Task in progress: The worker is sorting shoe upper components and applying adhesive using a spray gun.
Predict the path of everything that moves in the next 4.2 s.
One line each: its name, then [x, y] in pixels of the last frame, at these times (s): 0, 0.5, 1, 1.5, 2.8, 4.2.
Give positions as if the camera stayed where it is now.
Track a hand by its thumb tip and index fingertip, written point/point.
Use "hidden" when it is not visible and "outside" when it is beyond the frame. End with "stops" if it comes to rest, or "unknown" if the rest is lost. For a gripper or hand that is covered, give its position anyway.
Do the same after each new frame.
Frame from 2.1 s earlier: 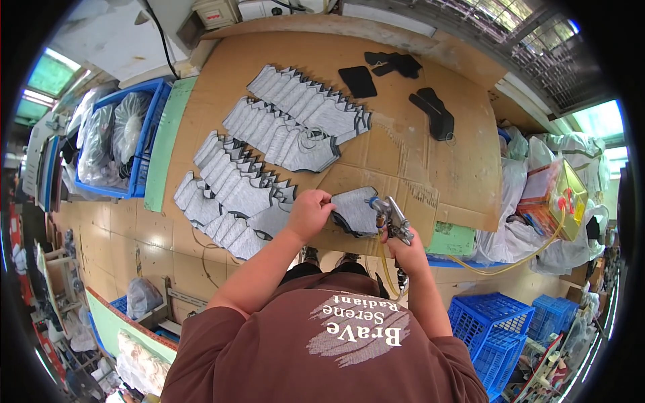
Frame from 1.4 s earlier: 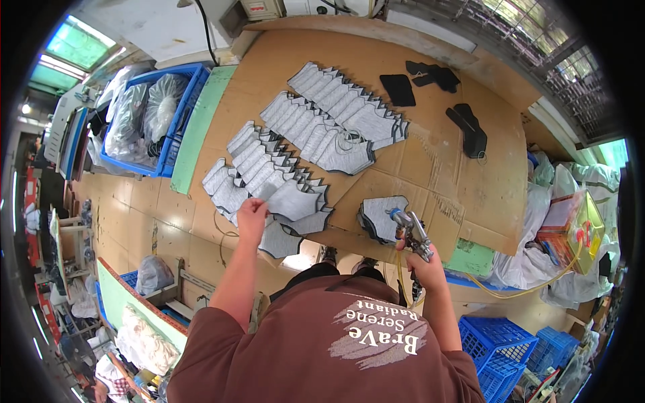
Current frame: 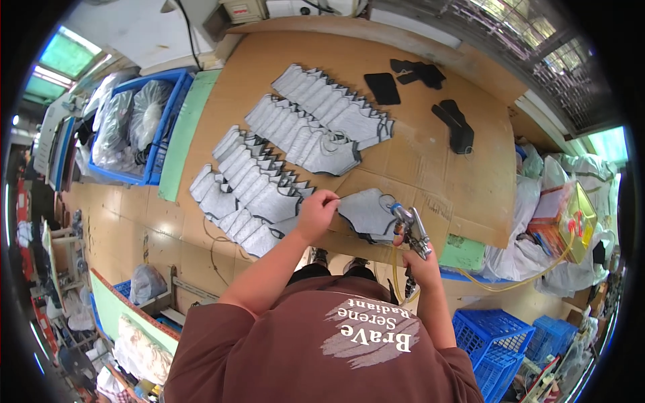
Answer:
grey fabric shoe upper: [367, 212] [282, 212] [288, 214] [292, 213] [297, 207] [297, 207]
left hand: [335, 205]/[332, 201] [253, 213]/[248, 211] [259, 208]/[254, 206] [265, 206]/[261, 204] [238, 240]/[238, 240] [244, 242]/[237, 231]

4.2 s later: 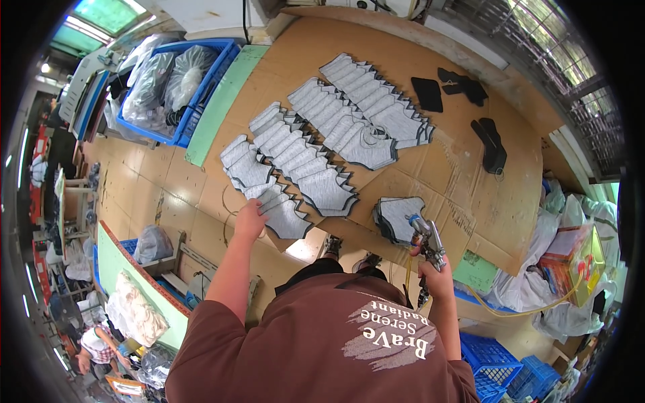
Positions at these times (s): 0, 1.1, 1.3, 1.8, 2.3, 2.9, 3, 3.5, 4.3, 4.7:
metal spray gun: [428, 240] [416, 235] [415, 233] [416, 232] [435, 232] [429, 235] [427, 234] [424, 234] [414, 237] [412, 237]
grey fabric shoe upper: [399, 217] [400, 214] [400, 213] [401, 214] [401, 216] [270, 180] [249, 171] [240, 157] stops
left hand: [264, 219]/[258, 207] [381, 217]/[377, 200] [380, 216]/[376, 200] [379, 216]/[376, 201] [378, 212]/[375, 202] [247, 184]/[243, 184] [229, 176]/[226, 176] [218, 159]/[215, 158] [381, 217]/[381, 206] [378, 215]/[381, 206]
right hand: [422, 265]/[419, 245] [410, 256]/[407, 246] [410, 255]/[407, 245] [410, 254]/[408, 244] [425, 253]/[423, 242] [422, 259]/[417, 245] [421, 258]/[416, 244] [420, 260]/[415, 244] [409, 260]/[407, 248] [409, 259]/[406, 248]

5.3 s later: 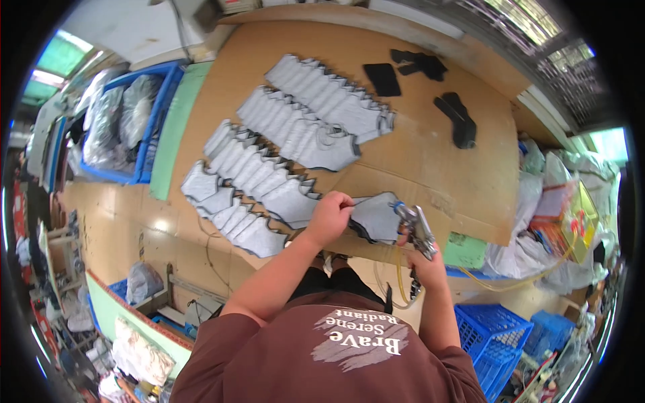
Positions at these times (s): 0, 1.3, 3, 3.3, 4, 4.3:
metal spray gun: [416, 229] [400, 230] [403, 228] [414, 224] [399, 231] [393, 232]
grey fabric shoe upper: [376, 216] [215, 186] hidden hidden hidden hidden
grey fabric shoe upper: hidden [377, 213] [213, 195] [213, 195] hidden hidden
grey fabric shoe upper: hidden hidden [375, 212] [372, 213] [221, 201] [221, 201]
left hand: [349, 211]/[348, 205] [357, 212]/[357, 197] [354, 215]/[353, 200] [345, 208]/[343, 202] [216, 196]/[211, 190] [351, 217]/[347, 201]
right hand: [410, 253]/[406, 238] [395, 255]/[391, 243] [396, 252]/[393, 240] [410, 250]/[405, 235] [396, 253]/[390, 240] [391, 255]/[386, 242]

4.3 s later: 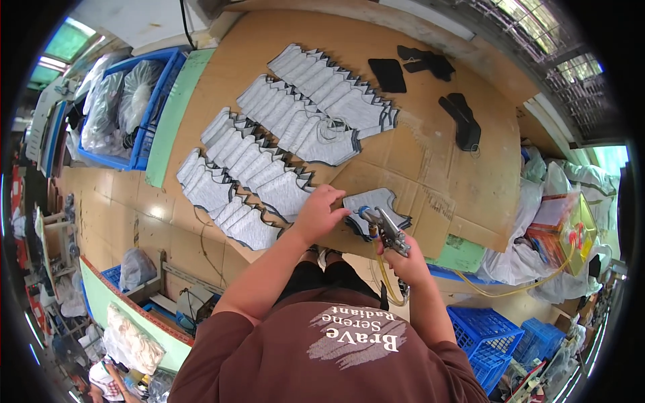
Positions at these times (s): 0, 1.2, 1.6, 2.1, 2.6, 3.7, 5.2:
metal spray gun: [386, 230] [391, 230] [385, 228] [407, 222] [399, 227] [398, 225] [385, 233]
grey fabric shoe upper: [370, 208] [221, 199] [221, 199] [221, 199] hidden hidden hidden
grey fabric shoe upper: hidden [368, 208] [373, 206] [370, 208] [256, 203] [230, 206] hidden
grey fabric shoe upper: hidden hidden hidden hidden [369, 210] [368, 208] [237, 217]
left hand: [344, 212]/[340, 196] [214, 195]/[206, 187] [348, 215]/[347, 198] [346, 210]/[345, 198] [230, 210]/[229, 208] [346, 212]/[344, 199] [347, 212]/[342, 202]
right hand: [384, 253]/[379, 239] [386, 251]/[381, 239] [383, 253]/[378, 240] [400, 247]/[396, 230] [396, 254]/[390, 233] [394, 249]/[389, 235] [382, 255]/[379, 245]

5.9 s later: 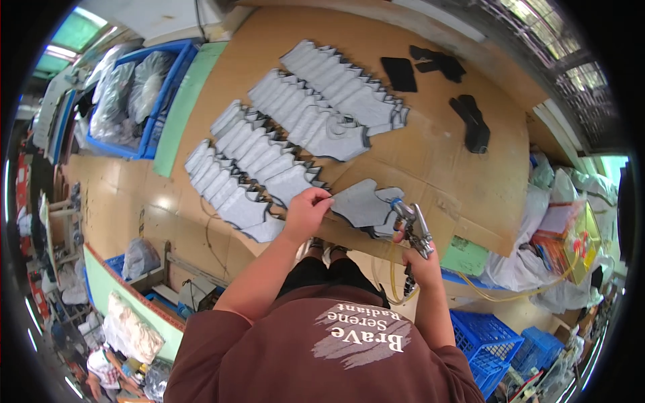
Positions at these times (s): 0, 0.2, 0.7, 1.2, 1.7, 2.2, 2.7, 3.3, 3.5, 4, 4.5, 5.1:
metal spray gun: [413, 227] [411, 229] [396, 232] [406, 229] [414, 231] [401, 229] [390, 237] [406, 227] [416, 225] [406, 228] [403, 233] [385, 233]
grey fabric shoe upper: [361, 204] [281, 209] [253, 218] [253, 218] [253, 218] hidden hidden hidden hidden hidden hidden hidden
grey fabric shoe upper: hidden [381, 208] [381, 208] [380, 208] [371, 207] [259, 225] stops
grey fabric shoe upper: hidden hidden hidden hidden hidden [375, 210] [378, 209] [375, 210] [376, 210] [254, 186] [236, 124] [236, 125]
left hand: [328, 203]/[325, 200] [253, 212]/[253, 208] [320, 210]/[317, 199] [358, 213]/[358, 194] [337, 206]/[335, 201] [232, 226]/[231, 224] [350, 215]/[343, 208] [351, 214]/[346, 206] [349, 213]/[347, 206] [228, 193]/[227, 191] [212, 132]/[207, 127] [343, 213]/[340, 204]
right hand: [406, 251]/[403, 233] [405, 254]/[400, 234] [391, 253]/[388, 246] [400, 251]/[397, 239] [408, 256]/[404, 235] [396, 250]/[392, 235] [390, 258]/[384, 245] [402, 251]/[396, 239] [408, 250]/[403, 233] [403, 253]/[396, 233] [398, 255]/[393, 239] [386, 258]/[377, 242]

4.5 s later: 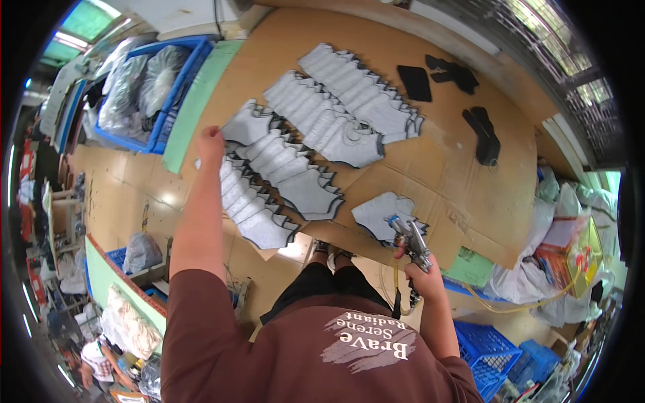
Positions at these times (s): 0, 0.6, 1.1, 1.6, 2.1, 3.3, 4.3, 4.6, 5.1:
metal spray gun: [411, 242] [394, 241] [393, 238] [410, 234] [408, 236] [400, 240] [419, 241] [408, 241] [396, 244]
grey fabric shoe upper: [382, 215] [386, 214] [385, 213] [384, 215] [377, 213] [252, 132] [252, 132] hidden hidden
grey fabric shoe upper: hidden hidden hidden hidden hidden [394, 215] [340, 170] [248, 136] [248, 136]
left hand: [223, 131]/[217, 126] [353, 220]/[349, 211] [352, 218]/[352, 209] [353, 217]/[352, 208] [346, 210]/[346, 203] [368, 221]/[371, 203] [305, 172]/[305, 167] [227, 142]/[222, 136] [362, 216]/[357, 208]
right hand: [405, 263]/[401, 247] [393, 266]/[386, 250] [390, 260]/[386, 248] [403, 256]/[401, 244] [400, 262]/[396, 245] [396, 262]/[392, 246] [411, 266]/[409, 243] [403, 267]/[398, 245] [393, 267]/[388, 249]

